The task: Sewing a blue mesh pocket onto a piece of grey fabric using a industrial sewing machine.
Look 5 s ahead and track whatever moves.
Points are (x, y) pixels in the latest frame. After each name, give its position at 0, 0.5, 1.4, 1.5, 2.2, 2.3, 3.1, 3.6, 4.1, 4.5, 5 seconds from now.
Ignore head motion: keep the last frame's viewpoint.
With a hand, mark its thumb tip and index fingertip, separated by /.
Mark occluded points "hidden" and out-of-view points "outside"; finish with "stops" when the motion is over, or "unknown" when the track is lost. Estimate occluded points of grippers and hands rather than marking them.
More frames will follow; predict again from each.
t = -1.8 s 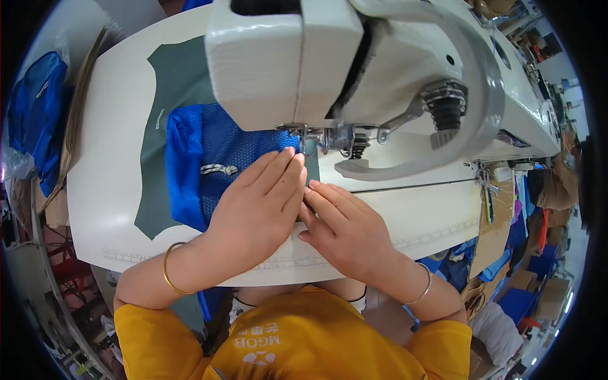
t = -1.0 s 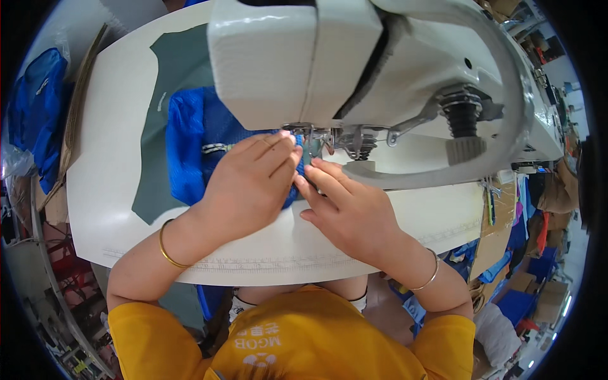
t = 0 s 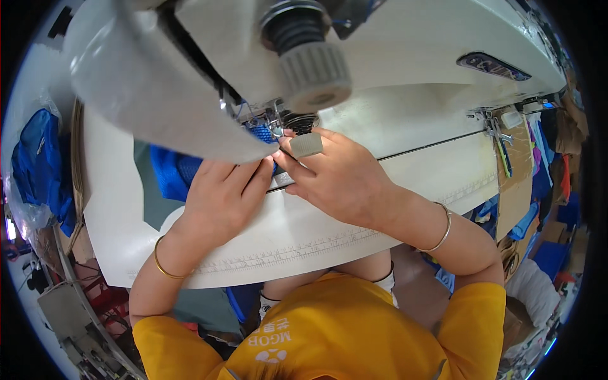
blue mesh pocket: (195, 165) (184, 158) (174, 184) (193, 163) (184, 130) (184, 129) (195, 126) (180, 146) (175, 165) (172, 166) (173, 158)
grey fabric panel: (147, 176) (147, 159) (149, 183) (149, 178) (145, 142) (145, 143) (143, 140) (145, 155) (154, 176) (155, 181) (150, 175)
left hand: (260, 185)/(270, 162) (254, 175)/(270, 158) (263, 186)/(271, 173) (264, 185)/(271, 171) (259, 162)/(265, 147) (257, 161)/(263, 146) (261, 158)/(262, 142) (252, 157)/(260, 137) (249, 148)/(258, 132) (251, 142)/(260, 129) (254, 146)/(260, 136)
right hand: (293, 189)/(286, 159) (296, 199)/(292, 168) (299, 202)/(295, 175) (298, 202)/(294, 175) (295, 182)/(290, 157) (294, 180)/(285, 150) (298, 179)/(283, 145) (291, 181)/(295, 158) (287, 177)/(291, 152) (283, 177)/(290, 156) (288, 179)/(291, 153)

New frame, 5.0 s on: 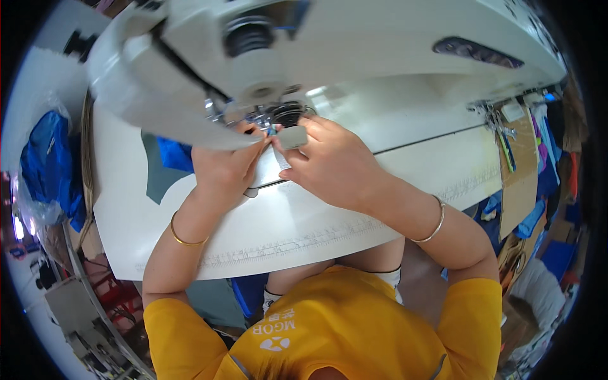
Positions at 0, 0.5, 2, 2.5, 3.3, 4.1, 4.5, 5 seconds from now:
blue mesh pocket: (179, 155) (197, 124) (242, 168) (263, 192) (267, 200) (259, 199) (266, 202) (266, 203)
grey fabric panel: (157, 171) (151, 136) (186, 198) (202, 244) (200, 240) (183, 214) (178, 202) (182, 209)
left hand: (257, 143)/(262, 133) (265, 148)/(264, 136) (207, 167)/(199, 148) (245, 166)/(229, 166) (273, 136)/(260, 143) (260, 129)/(252, 133) (270, 151)/(270, 137) (278, 167)/(276, 143)
right hand: (289, 175)/(291, 149) (298, 172)/(285, 141) (306, 168)/(301, 141) (299, 134)/(310, 131) (295, 141)/(303, 152) (279, 157)/(289, 177) (278, 163)/(290, 181) (282, 168)/(296, 192)

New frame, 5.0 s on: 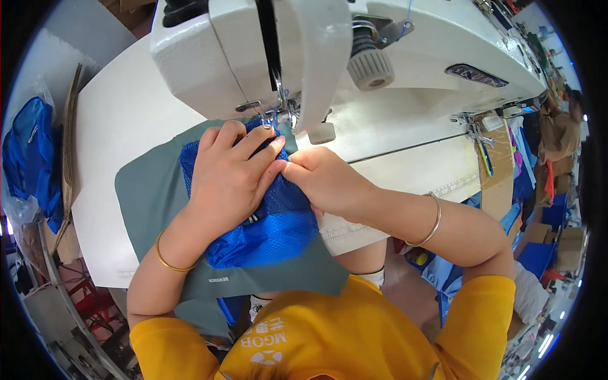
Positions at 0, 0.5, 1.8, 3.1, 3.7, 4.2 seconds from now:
blue mesh pocket: (264, 204) (257, 200) (199, 133) (179, 140) (185, 137) (185, 135)
grey fabric panel: (176, 209) (172, 200) (138, 132) (141, 148) stops
left hand: (277, 168)/(277, 143) (273, 168)/(277, 145) (220, 174)/(233, 142) (254, 140)/(260, 124) (267, 151)/(270, 138) (268, 148)/(268, 136)
right hand: (281, 169)/(294, 193) (315, 183)/(295, 161) (299, 155)/(288, 138) (293, 162)/(295, 146) (299, 161)/(306, 153) (298, 163)/(300, 150)

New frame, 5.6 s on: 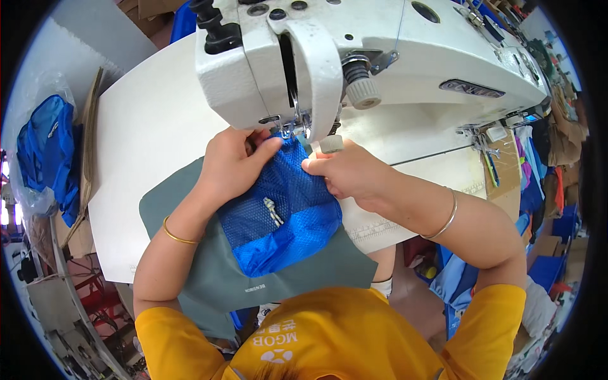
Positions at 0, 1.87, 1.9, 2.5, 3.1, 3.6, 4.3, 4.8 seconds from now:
blue mesh pocket: (277, 207) (275, 209) (275, 209) (269, 209) (268, 209) (267, 199) (266, 201) (260, 200)
grey fabric panel: (220, 252) (233, 255) (232, 255) (220, 248) (217, 245) (211, 214) (206, 215) (199, 215)
left hand: (277, 145)/(269, 140) (281, 181)/(291, 147) (281, 180)/(291, 147) (284, 182)/(292, 149) (288, 198)/(297, 178) (298, 230)/(302, 187) (288, 231)/(302, 185) (293, 229)/(306, 185)
right hand: (302, 161)/(314, 176) (324, 212)/(325, 221) (321, 209)/(324, 221) (301, 199)/(320, 231) (296, 210)/(313, 231) (322, 248)/(337, 248) (346, 261)/(340, 251) (351, 258)/(340, 247)

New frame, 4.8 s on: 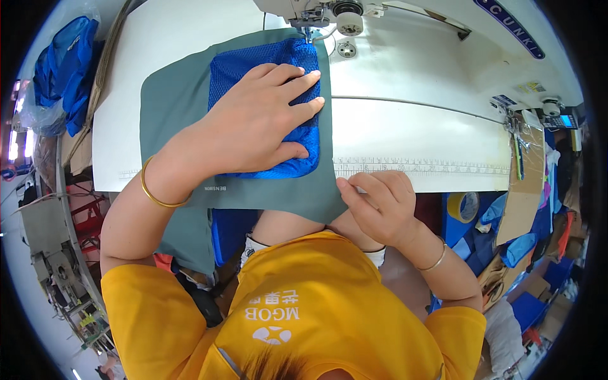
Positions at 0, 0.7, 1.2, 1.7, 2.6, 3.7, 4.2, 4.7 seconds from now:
blue mesh pocket: (264, 109) (266, 102) (257, 93) (255, 98) (255, 97) stops
grey fabric panel: (195, 114) (195, 108) (190, 101) (193, 101) (189, 98) (191, 86) (192, 88) (191, 102)
left hand: (294, 150)/(319, 102) (295, 153)/(319, 104) (293, 153)/(311, 102) (298, 144)/(308, 96) (287, 143)/(301, 103) (285, 134)/(301, 91) (287, 133)/(304, 87) (299, 138)/(309, 89)
right hand: (353, 201)/(343, 182) (336, 180)/(332, 148) (319, 169)/(316, 136) (329, 101)/(337, 87) (329, 104)/(317, 71) (310, 196)/(305, 159) (311, 215)/(303, 193) (330, 209)/(322, 195)

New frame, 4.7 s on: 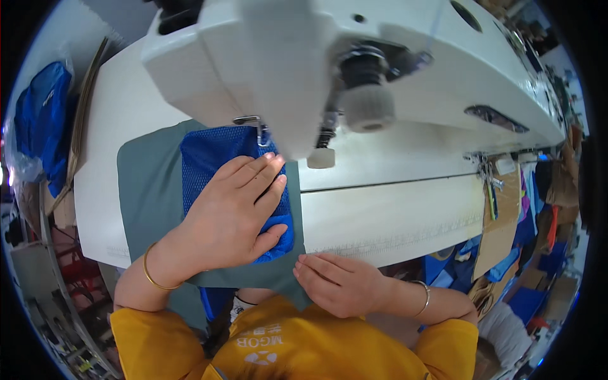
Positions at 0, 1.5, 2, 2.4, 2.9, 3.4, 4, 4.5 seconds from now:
blue mesh pocket: (233, 185) (242, 168) (248, 160) (242, 167) (242, 166) (244, 169) (245, 169) (230, 165)
grey fabric panel: (171, 195) (176, 174) (194, 170) (182, 173) (182, 175) (179, 180) (177, 180) (170, 179)
left hand: (278, 228)/(284, 180) (269, 188)/(278, 166) (254, 215)/(271, 203) (253, 215)/(264, 205) (254, 221)/(263, 211) (268, 221)/(276, 190) (273, 215)/(284, 184) (276, 218)/(285, 187)
right hand: (311, 284)/(303, 273) (316, 263)/(300, 237) (304, 271)/(299, 242) (309, 267)/(305, 244) (281, 205)/(281, 228) (279, 197)/(279, 231) (283, 208)/(296, 224) (308, 233)/(296, 211)

